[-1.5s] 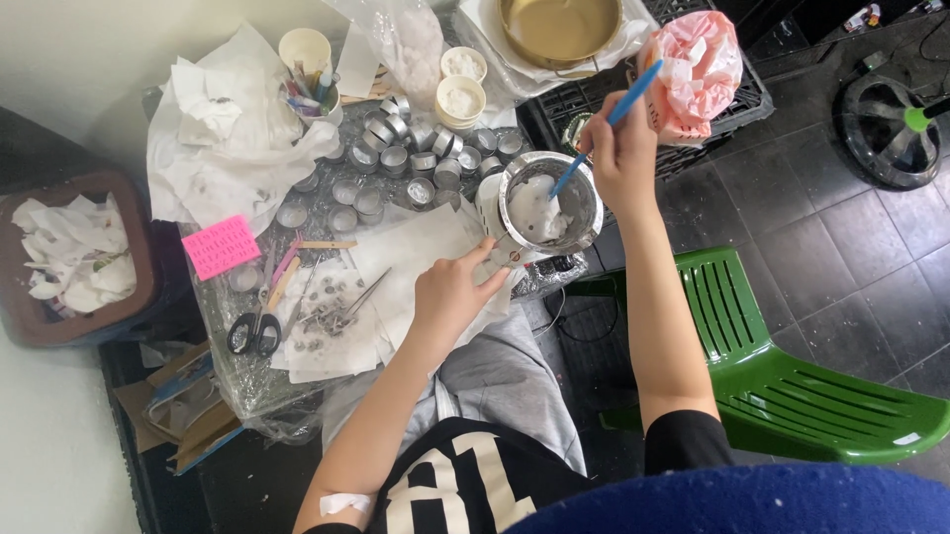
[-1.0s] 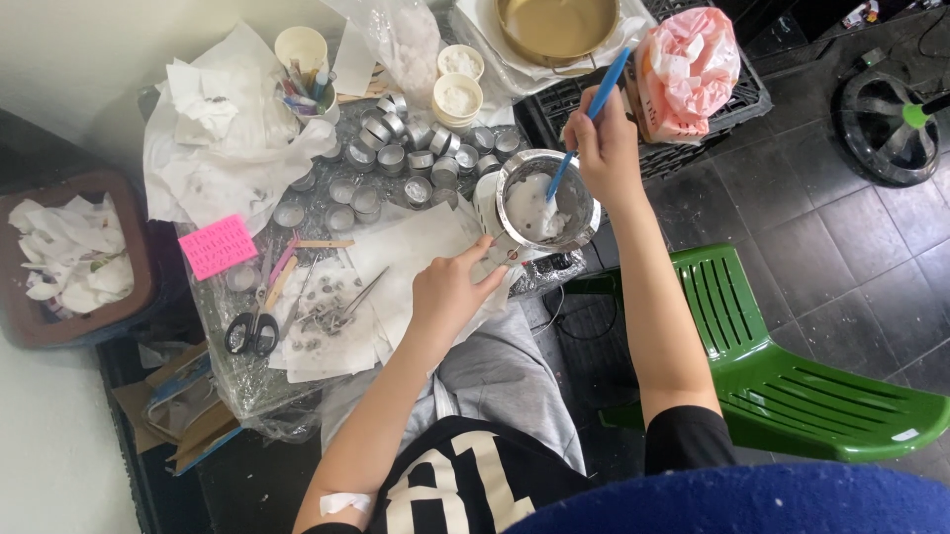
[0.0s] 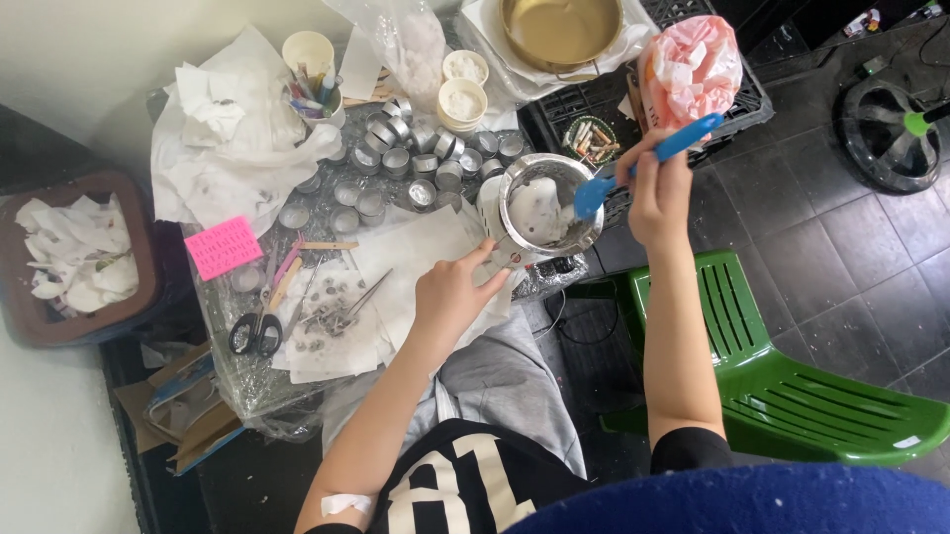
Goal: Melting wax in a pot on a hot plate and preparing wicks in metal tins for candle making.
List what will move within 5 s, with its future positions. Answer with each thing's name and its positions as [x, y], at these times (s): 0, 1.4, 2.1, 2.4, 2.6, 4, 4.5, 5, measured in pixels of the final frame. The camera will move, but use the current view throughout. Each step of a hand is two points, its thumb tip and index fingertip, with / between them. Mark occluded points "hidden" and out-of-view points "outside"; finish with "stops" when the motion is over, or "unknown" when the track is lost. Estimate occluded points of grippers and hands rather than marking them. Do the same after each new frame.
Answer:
blue silicone spatula: [647, 162] [608, 167] [587, 186] [608, 179] [596, 185] [611, 165] [618, 171] [646, 168]
right hand: [651, 148]/[638, 151] [605, 159]/[601, 157] [582, 177]/[583, 173] [608, 168]/[605, 167] [589, 178]/[591, 178] [607, 160]/[602, 155] [620, 162]/[618, 162] [658, 154]/[649, 153]

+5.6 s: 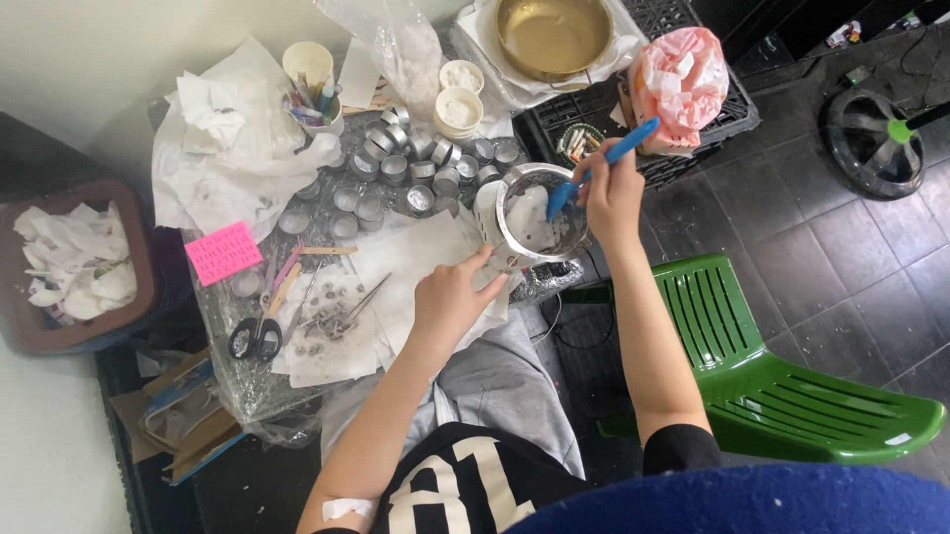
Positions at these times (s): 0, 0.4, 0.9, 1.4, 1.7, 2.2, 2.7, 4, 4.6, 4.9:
blue silicone spatula: [600, 166] [638, 157] [638, 165] [614, 170] [610, 161] [602, 193] [607, 189] [603, 193] [603, 185] [618, 186]
right hand: [599, 154]/[597, 155] [649, 142]/[639, 143] [651, 145]/[639, 146] [621, 153]/[614, 158] [612, 147]/[605, 150] [603, 180]/[600, 183] [604, 183]/[598, 184] [606, 184]/[602, 183] [599, 181]/[594, 180] [611, 182]/[608, 178]

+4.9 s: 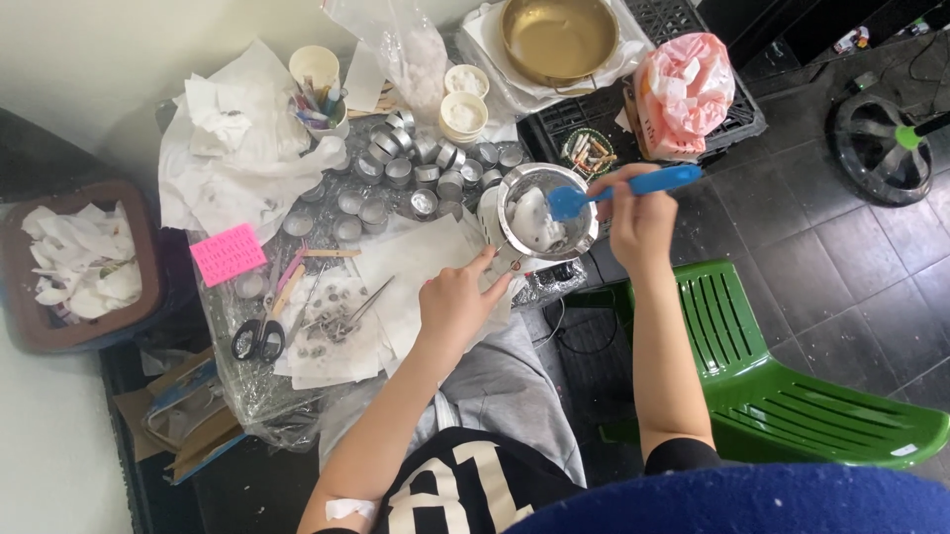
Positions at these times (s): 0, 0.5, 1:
blue silicone spatula: [620, 188] [581, 187] [586, 164]
right hand: [613, 184]/[610, 181] [579, 179]/[579, 179] [590, 150]/[591, 148]

